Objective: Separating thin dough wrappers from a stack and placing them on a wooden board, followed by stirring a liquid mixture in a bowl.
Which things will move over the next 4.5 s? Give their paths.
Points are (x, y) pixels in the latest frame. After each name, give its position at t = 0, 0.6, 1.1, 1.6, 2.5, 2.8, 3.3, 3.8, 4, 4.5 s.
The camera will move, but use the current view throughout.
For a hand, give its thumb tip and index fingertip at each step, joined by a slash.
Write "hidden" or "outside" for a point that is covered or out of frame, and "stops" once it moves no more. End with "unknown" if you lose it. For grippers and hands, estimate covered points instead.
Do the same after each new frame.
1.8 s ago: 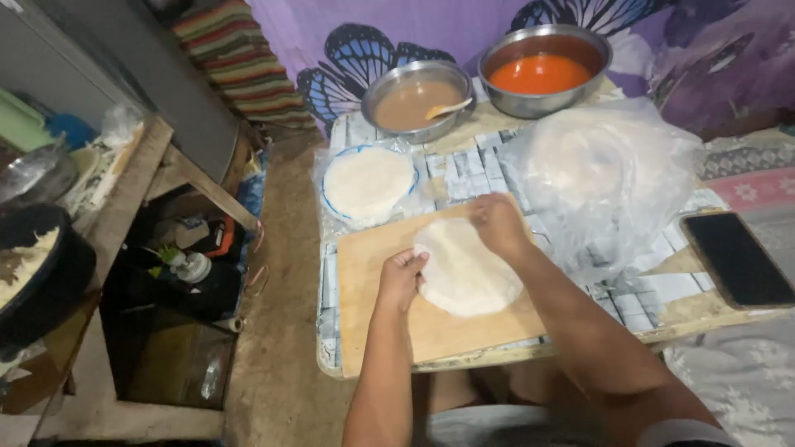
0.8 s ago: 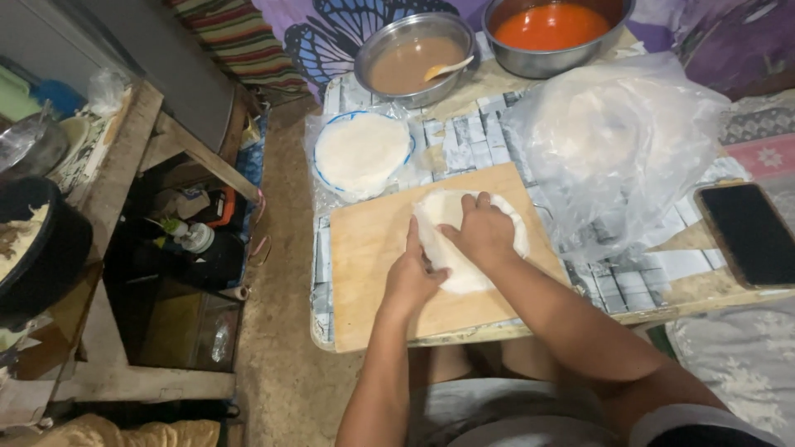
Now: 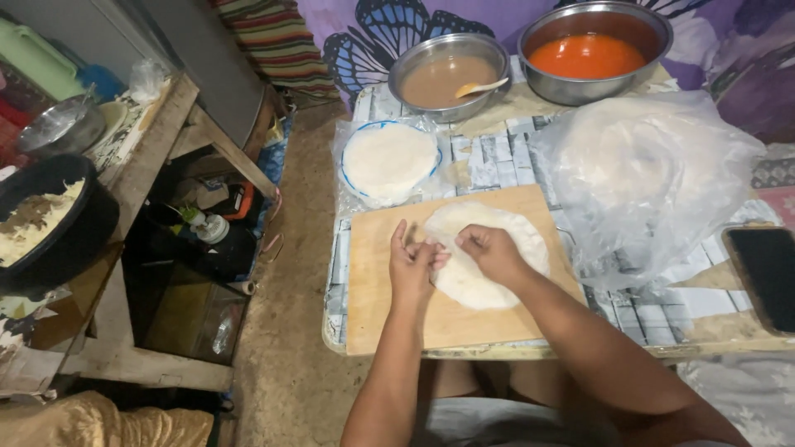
left hand: (431, 238)/(401, 220) (450, 253)/(442, 242) (439, 272)/(422, 237) (436, 267)/(413, 234) (451, 260)/(434, 241) (458, 265)/(444, 245) (457, 267)/(446, 247) (460, 267)/(445, 249) (464, 263)/(444, 248) (464, 264)/(446, 262)
right hand: (462, 240)/(458, 244) (461, 247)/(456, 245) (468, 249)/(455, 248) (452, 288)/(448, 263) (469, 252)/(458, 241) (469, 255)/(459, 243) (462, 244)/(460, 245) (464, 244)/(458, 247) (461, 251)/(455, 252) (460, 251)/(456, 254)

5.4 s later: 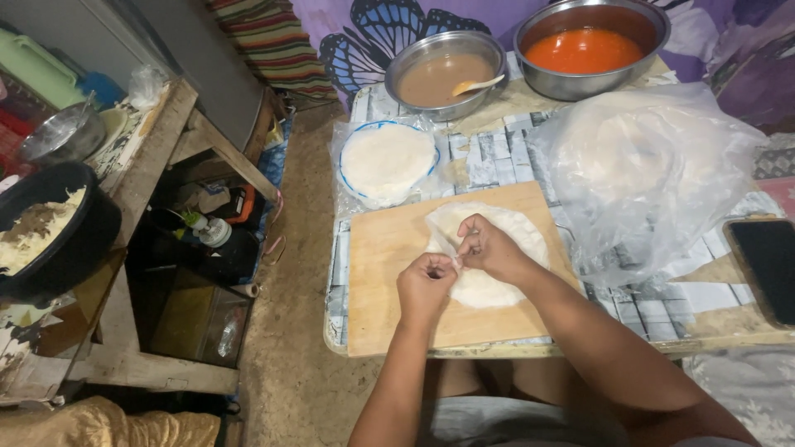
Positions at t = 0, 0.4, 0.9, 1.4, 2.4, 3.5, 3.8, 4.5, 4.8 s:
thin round dough wrapper: (487, 252) (488, 252) (487, 251) (489, 250) (499, 253) (629, 205) (622, 213) (472, 196) (447, 142)
left hand: (453, 271)/(449, 263) (453, 269)/(450, 264) (442, 266)/(440, 263) (438, 251)/(438, 251) (455, 232)/(457, 233) (437, 241)/(440, 255) (435, 241)/(447, 251) (452, 188)/(456, 181) (440, 117)/(443, 116)
right hand: (463, 264)/(458, 235) (464, 263)/(460, 236) (466, 258)/(463, 233) (474, 258)/(463, 226) (462, 231)/(469, 231) (680, 171)/(674, 173) (563, 174)/(557, 176) (530, 201)/(522, 200) (515, 204)/(507, 205)

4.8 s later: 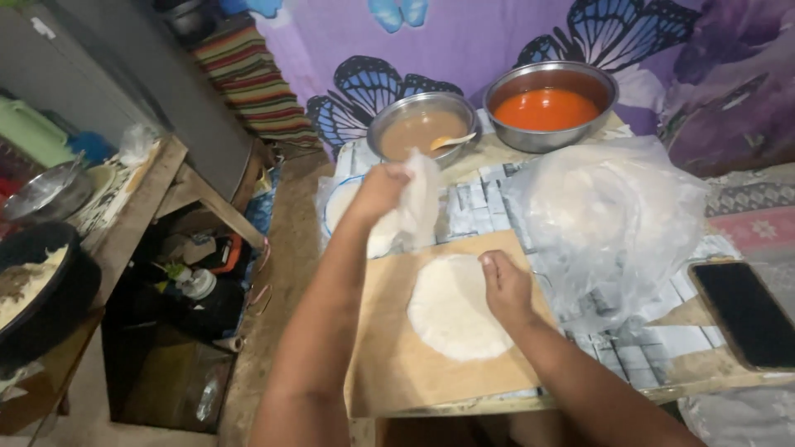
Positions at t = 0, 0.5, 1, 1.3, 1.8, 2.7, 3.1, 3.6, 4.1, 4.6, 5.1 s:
thin round dough wrapper: (419, 199) (370, 215) (365, 218) (365, 218) (365, 218) (365, 218) (365, 218) (365, 218) (365, 218) (365, 218) hidden
thin round dough wrapper: hidden hidden hidden hidden hidden (464, 303) (466, 304) (465, 296) (468, 287) (556, 230) (347, 201)
left hand: (411, 176)/(415, 174) (333, 203)/(338, 201) (373, 263)/(374, 267) (408, 309)/(405, 298) (420, 305)/(401, 286) (433, 311)/(409, 280) (434, 297)/(426, 292) (429, 289)/(427, 296) (417, 295)/(414, 303) (423, 288)/(420, 304) (424, 291)/(429, 312)
right hand: (485, 256)/(479, 256) (468, 267)/(470, 268) (431, 342)/(427, 314) (434, 319)/(440, 317) (442, 317)/(438, 307) (442, 295)/(438, 301) (444, 290)/(444, 296) (442, 273)/(448, 284) (508, 244)/(505, 248) (512, 169)/(519, 183) (368, 156)/(369, 157)

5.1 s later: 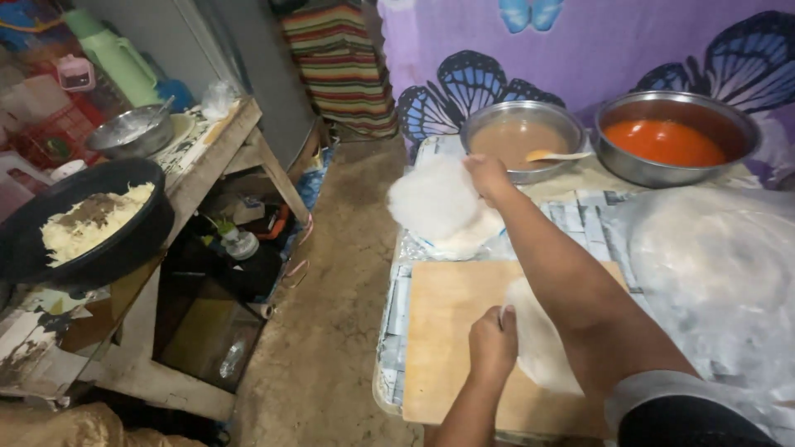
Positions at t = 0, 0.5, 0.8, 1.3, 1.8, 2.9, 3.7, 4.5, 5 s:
stack of round dough wrappers: (547, 338) (556, 331) (558, 326) (553, 331) (553, 332) (559, 334) (545, 331) (528, 342) (548, 328)
thin round dough wrapper: (434, 199) (453, 211) (453, 217) (453, 217) (453, 217) (453, 217) (453, 217) hidden hidden
thin round dough wrapper: hidden hidden hidden (552, 328) (553, 330) (557, 327) (674, 290) (447, 211) (451, 214)
left hand: (508, 307)/(507, 329) (505, 309)/(506, 307) (504, 303)/(503, 303) (503, 315)/(500, 309) (523, 336)/(497, 304) (512, 309)/(507, 320) (482, 307)/(480, 319) (499, 309)/(493, 320) (487, 299)/(495, 300)
right hand: (465, 157)/(463, 158) (497, 209)/(503, 209) (522, 296)/(518, 298) (518, 328)/(514, 315) (525, 326)/(524, 311) (525, 302)/(522, 308) (725, 250)/(725, 257) (480, 182)/(481, 186) (507, 256)/(507, 261)

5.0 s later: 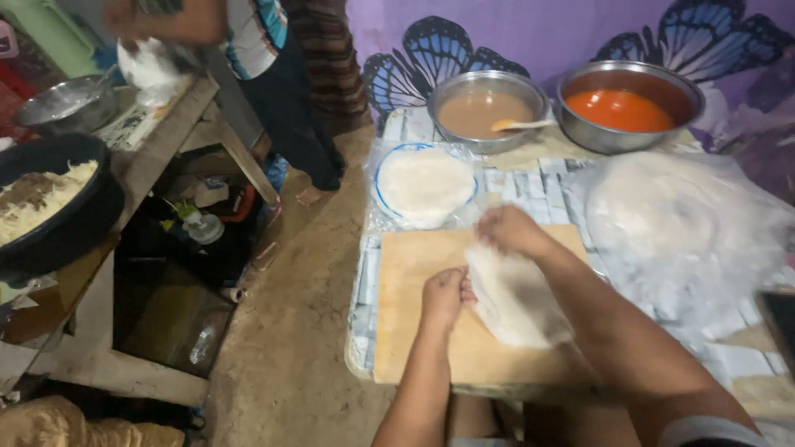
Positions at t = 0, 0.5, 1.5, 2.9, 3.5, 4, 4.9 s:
stack of round dough wrappers: (519, 296) (528, 298) (537, 305) (520, 307) (541, 302) stops
thin round dough wrapper: hidden (531, 298) (538, 300) (431, 190) (450, 180) stops
thin round dough wrapper: hidden hidden hidden hidden (534, 251) (551, 273) (491, 190)
left hand: (461, 271)/(469, 271) (468, 278)/(466, 274) (477, 273)/(473, 281) (464, 277)/(467, 298) (481, 179)/(495, 181) (558, 278)/(504, 254) (449, 166)/(464, 172)
right hand: (479, 228)/(479, 233) (488, 302)/(484, 296) (500, 261)/(500, 270) (463, 170)/(477, 168) (531, 229)/(522, 238) (523, 247)/(515, 242) (535, 232)/(527, 236)

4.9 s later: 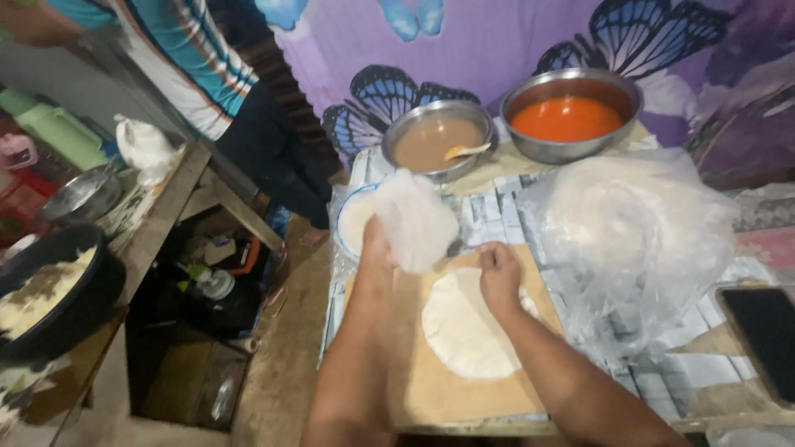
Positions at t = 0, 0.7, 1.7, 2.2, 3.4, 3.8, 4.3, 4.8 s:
stack of round dough wrappers: (477, 323) (477, 323) (477, 323) (477, 323) (477, 323) (491, 328) stops
thin round dough wrapper: (415, 221) (387, 219) (378, 225) stops
small stack of dough wrappers: hidden hidden (484, 307) (484, 308) (601, 239) (606, 223) stops
left hand: (389, 200)/(409, 202) (365, 207)/(335, 210) (423, 304)/(425, 298) (427, 304)/(426, 297) (457, 324)/(477, 305) (457, 314)/(459, 311) (451, 314)/(454, 311) (446, 303)/(448, 300)
right hand: (487, 249)/(481, 253) (469, 260)/(466, 260) (448, 333)/(450, 327) (454, 328)/(451, 316) (524, 252)/(524, 252) (467, 299)/(468, 297) (452, 328)/(457, 311) (465, 316)/(461, 311)

